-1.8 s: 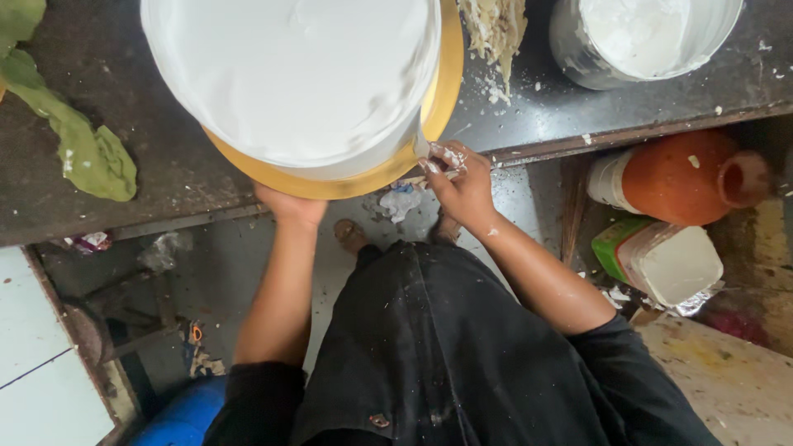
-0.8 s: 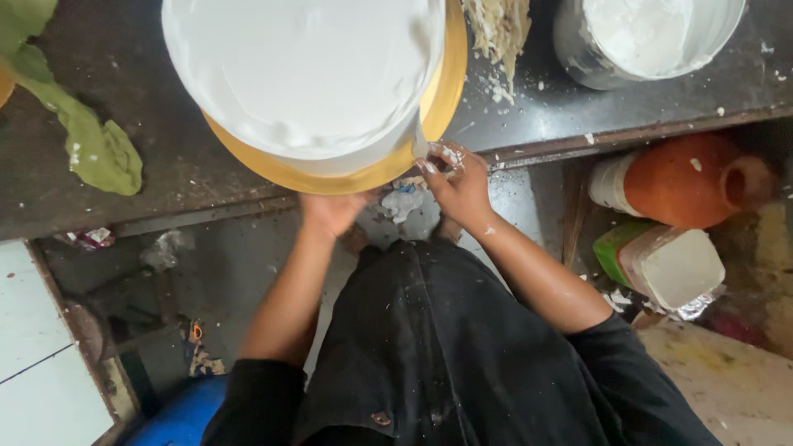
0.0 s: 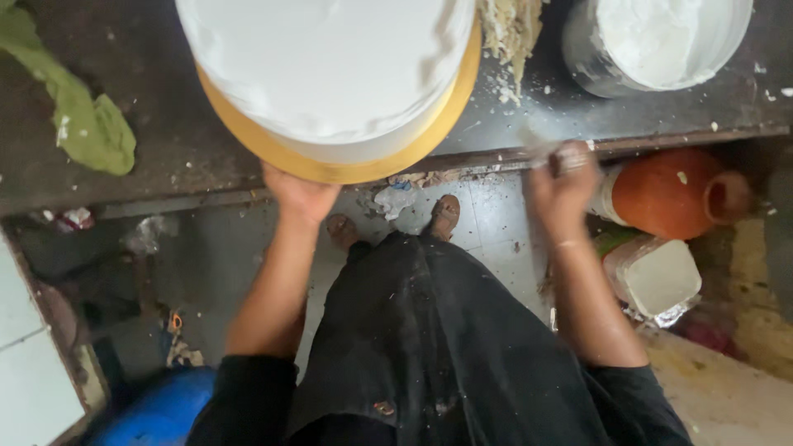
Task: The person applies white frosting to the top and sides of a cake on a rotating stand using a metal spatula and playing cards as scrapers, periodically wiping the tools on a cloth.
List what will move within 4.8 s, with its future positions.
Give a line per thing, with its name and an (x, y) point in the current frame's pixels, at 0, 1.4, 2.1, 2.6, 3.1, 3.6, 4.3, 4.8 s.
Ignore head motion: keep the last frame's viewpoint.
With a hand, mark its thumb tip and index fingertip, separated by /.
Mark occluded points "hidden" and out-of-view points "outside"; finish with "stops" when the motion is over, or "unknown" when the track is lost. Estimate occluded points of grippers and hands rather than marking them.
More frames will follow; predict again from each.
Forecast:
three of clubs playing card: (538, 144) (479, 110) (463, 90) (446, 110) (448, 109) (446, 111) (443, 113) (445, 123)
left hand: (264, 139)/(302, 106) (186, 121)/(242, 102) (232, 142)/(285, 111) (267, 145)/(306, 119) (304, 141)/(351, 128) (272, 138)/(314, 112) (296, 145)/(343, 132) (304, 151)/(339, 138)
right hand: (539, 154)/(544, 160) (484, 142)/(481, 149) (464, 114)/(468, 102) (448, 132)/(444, 117) (448, 133)/(443, 121) (447, 135)/(446, 119) (445, 136)/(441, 121) (448, 150)/(447, 133)

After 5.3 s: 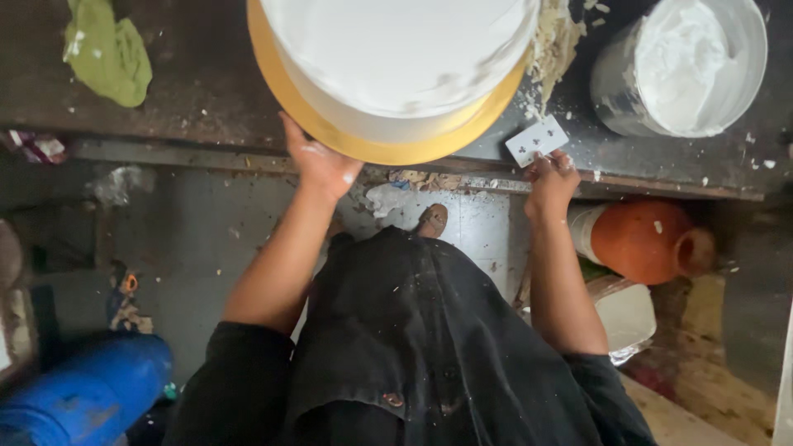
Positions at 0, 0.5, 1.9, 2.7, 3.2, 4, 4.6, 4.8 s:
white frosted cake on gold turntable board: (396, 47) (412, 45) (388, 55) (381, 38) (378, 36) (367, 30) (378, 22) (379, 29)
three of clubs playing card: (537, 140) (538, 130) (541, 130) (538, 134) (526, 142) (571, 110) (525, 79) (514, 101)
left hand: (280, 111)/(333, 90) (263, 112)/(328, 88) (272, 98)/(313, 75) (277, 96)/(312, 65) (264, 99)/(306, 73) (211, 36)/(273, 16) (293, 116)/(350, 89) (282, 102)/(335, 83)
right hand: (538, 157)/(544, 148) (548, 143)/(564, 129) (501, 102)/(495, 109) (535, 147)/(570, 133) (523, 156)/(549, 139) (571, 125)/(589, 109) (523, 102)/(528, 93) (511, 123)/(514, 111)

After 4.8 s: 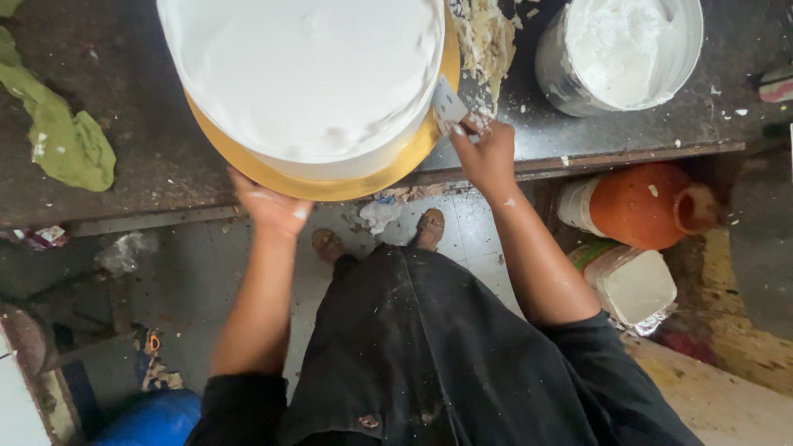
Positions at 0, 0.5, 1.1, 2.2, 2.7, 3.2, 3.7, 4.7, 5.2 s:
three of clubs playing card: (449, 104) (431, 127) (422, 134) (493, 119) (440, 87) (424, 124) (421, 135) (417, 142) (419, 142)
left hand: (232, 157)/(280, 127) (250, 152)/(291, 126) (267, 153)/(296, 126) (210, 144)/(248, 109) (255, 151)/(301, 128) (275, 158)/(322, 136) (256, 149)/(306, 125) (245, 152)/(279, 124) (265, 155)/(305, 131)
right hand: (451, 126)/(452, 114) (432, 150)/(433, 143) (421, 158)/(420, 143) (497, 141)/(501, 133) (445, 111)/(441, 100) (430, 148)/(425, 132) (423, 155)/(421, 134) stops

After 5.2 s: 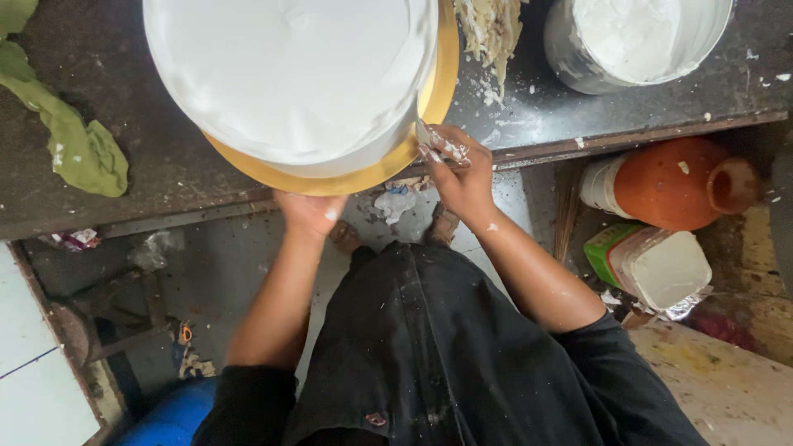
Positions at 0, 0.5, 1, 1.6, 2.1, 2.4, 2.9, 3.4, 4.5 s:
left hand: (268, 153)/(307, 126) (292, 154)/(343, 138) (283, 156)/(327, 135) (276, 154)/(318, 131) (305, 154)/(357, 145) (279, 156)/(321, 133) (289, 152)/(337, 136) (274, 152)/(314, 128) (292, 155)/(340, 142)

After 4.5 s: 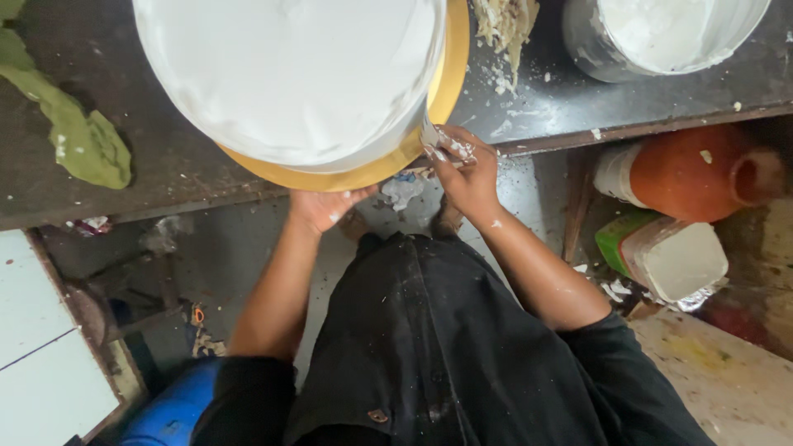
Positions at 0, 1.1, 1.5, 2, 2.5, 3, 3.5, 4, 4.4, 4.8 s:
white frosted cake on gold turntable board: (300, 62) (325, 65) (327, 61) (331, 57) (374, 33) (417, 11) stops
three of clubs playing card: (430, 134) (521, 110) (484, 128) (452, 119) (471, 141) stops
left hand: (292, 143)/(342, 131) (239, 155)/(288, 119) (268, 158)/(312, 132) (258, 175)/(313, 147) (311, 162)/(323, 155) (371, 191)/(361, 171) (341, 244)/(343, 247) (294, 249)/(305, 246) (55, 206)/(51, 196) outside
right hand: (433, 152)/(431, 133) (542, 128)/(550, 118) (527, 131)/(518, 107) (472, 140)/(468, 120) (473, 121)/(468, 123) (496, 171)/(494, 170) (517, 181)/(534, 157) (403, 226)/(395, 212) (186, 231)/(173, 215) (93, 131)/(77, 93)

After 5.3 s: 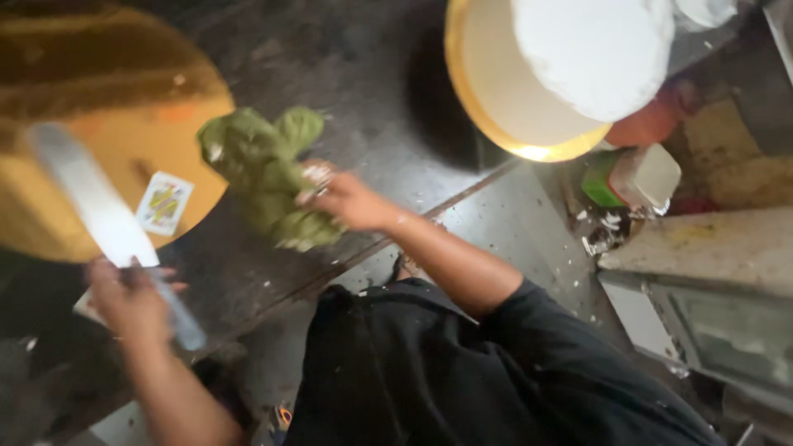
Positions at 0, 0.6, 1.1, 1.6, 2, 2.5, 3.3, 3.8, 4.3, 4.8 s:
white frosted cake on gold turntable board: (564, 59) (564, 59) (564, 59) (564, 59) (564, 59) (449, 99) (542, 48) (542, 48) (542, 48) (459, 81)
green cloth: (266, 173) (331, 174) (334, 83) (195, 153) stops
metal spatula with black handle: (118, 235) (347, 139) (329, 171) (630, 179) (614, 184) (592, 141) outside (591, 108) (618, 43) (580, 53)
left hand: (141, 259)/(129, 250) (343, 188)/(339, 178) (333, 209)/(353, 226) (524, 302)/(523, 245) (383, 222)/(395, 212) (407, 211)/(417, 205) (646, 215)/(627, 191) (563, 193)/(555, 199) (483, 193)/(486, 184) (457, 194)/(459, 188)
right hand: (307, 199)/(292, 188) (352, 166)/(344, 155) (408, 86)/(414, 75) (586, 279)/(643, 241) (605, 265)/(625, 221) (584, 216)/(602, 170) (748, 148)/(756, 145) (690, 90)/(688, 66) (632, 110)/(638, 60) (611, 110)/(601, 71)

